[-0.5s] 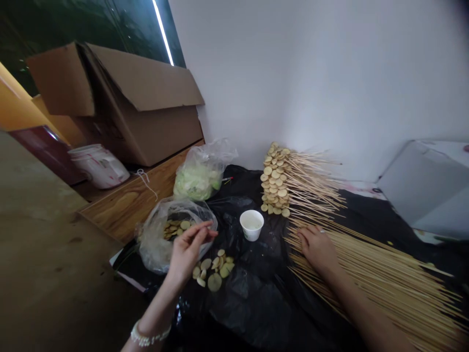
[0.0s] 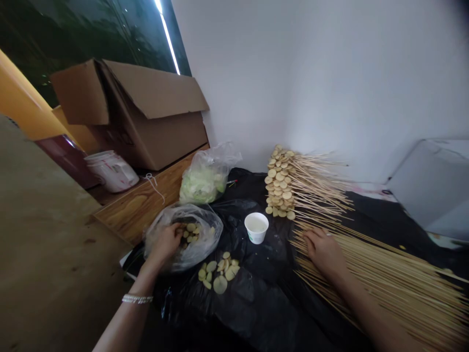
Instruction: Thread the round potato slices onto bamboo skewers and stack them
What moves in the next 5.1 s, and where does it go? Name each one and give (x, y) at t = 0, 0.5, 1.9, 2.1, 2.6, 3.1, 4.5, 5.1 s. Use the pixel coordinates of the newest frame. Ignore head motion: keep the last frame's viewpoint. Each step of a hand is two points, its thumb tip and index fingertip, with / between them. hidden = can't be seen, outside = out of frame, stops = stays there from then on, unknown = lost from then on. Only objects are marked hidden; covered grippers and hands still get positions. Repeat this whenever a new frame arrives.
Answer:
handful of potato slices: hidden (178, 231) (178, 233) (212, 243) (274, 244) (274, 246) (278, 248) (278, 247)
left hand: (183, 232)/(184, 225) (187, 236)/(179, 226) (192, 215)/(195, 221) (221, 221)/(220, 225) (285, 230)/(288, 234) stops
right hand: (305, 236)/(303, 238) (305, 237)/(302, 238) (305, 235)/(302, 238) (306, 235)/(302, 238) (306, 234)/(303, 239) (305, 234)/(300, 231) (290, 247)/(283, 235) (289, 247)/(285, 240)

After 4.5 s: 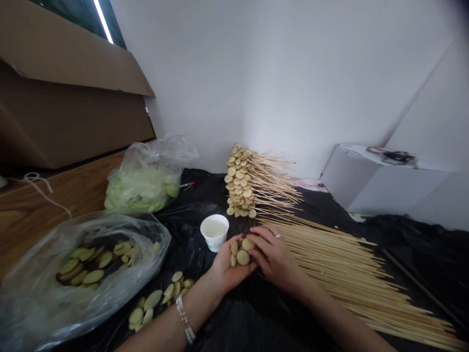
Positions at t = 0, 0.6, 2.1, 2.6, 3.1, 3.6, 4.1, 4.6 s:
round potato slice: (248, 244) (249, 246) hidden hidden (251, 240) (260, 237) (256, 237) (254, 237)
right hand: (252, 249)/(244, 238) (252, 249)/(247, 243) (225, 240)/(225, 246) (225, 241)/(224, 239) (258, 239)/(255, 236) (263, 236)/(260, 232) (266, 236)/(262, 235) (291, 246)/(289, 248)

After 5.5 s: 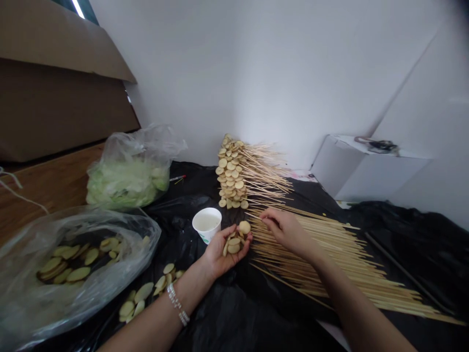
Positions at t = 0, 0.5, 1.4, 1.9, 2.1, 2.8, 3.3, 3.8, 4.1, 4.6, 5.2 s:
bamboo skewer: (267, 223) (258, 229) (261, 225) (268, 227) (267, 227) (267, 229) (265, 230) stops
right hand: (265, 221)/(260, 224) (254, 229)/(251, 235) (258, 225)/(251, 225) (265, 228)/(258, 232) (264, 229)/(258, 235) (264, 230)/(261, 238) (262, 232)/(261, 242) (264, 238)/(260, 242) (261, 231)/(260, 240) (262, 232)/(259, 239) (265, 237)/(259, 238)

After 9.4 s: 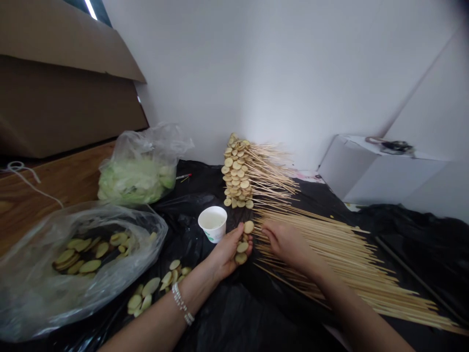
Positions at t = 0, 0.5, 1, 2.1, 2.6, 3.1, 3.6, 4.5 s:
round potato slice: (248, 227) (246, 228) (246, 227) (244, 228) (254, 218) (245, 231) (235, 253) (252, 227)
bamboo skewer: (268, 233) (267, 234) (265, 235) (263, 235) (267, 228) (263, 238) (253, 252) (267, 232)
right hand: (264, 230)/(266, 240) (263, 234)/(265, 241) (265, 238)/(261, 241) (260, 235)/(259, 242) (261, 225)/(258, 230) (255, 240)/(252, 246) (247, 259)/(248, 261) (260, 230)/(255, 230)

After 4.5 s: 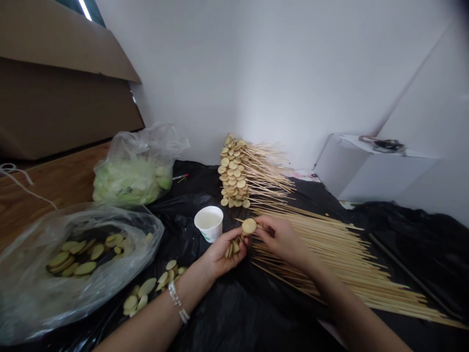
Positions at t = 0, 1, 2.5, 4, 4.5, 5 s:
round potato slice: (248, 226) (263, 225) (264, 232) (251, 229) (253, 234) (258, 232)
bamboo skewer: (264, 231) (278, 228) (279, 233) (267, 234) (267, 237) (274, 237)
left hand: (243, 229)/(247, 230) (246, 228)/(243, 223) (247, 227)/(243, 228) (251, 230)/(248, 228) (257, 236)/(252, 235) (247, 224)/(244, 223)
right hand: (256, 228)/(252, 228) (272, 226)/(270, 233) (274, 231)/(273, 241) (260, 232)/(257, 238) (261, 239)/(265, 252) (267, 237)/(272, 248)

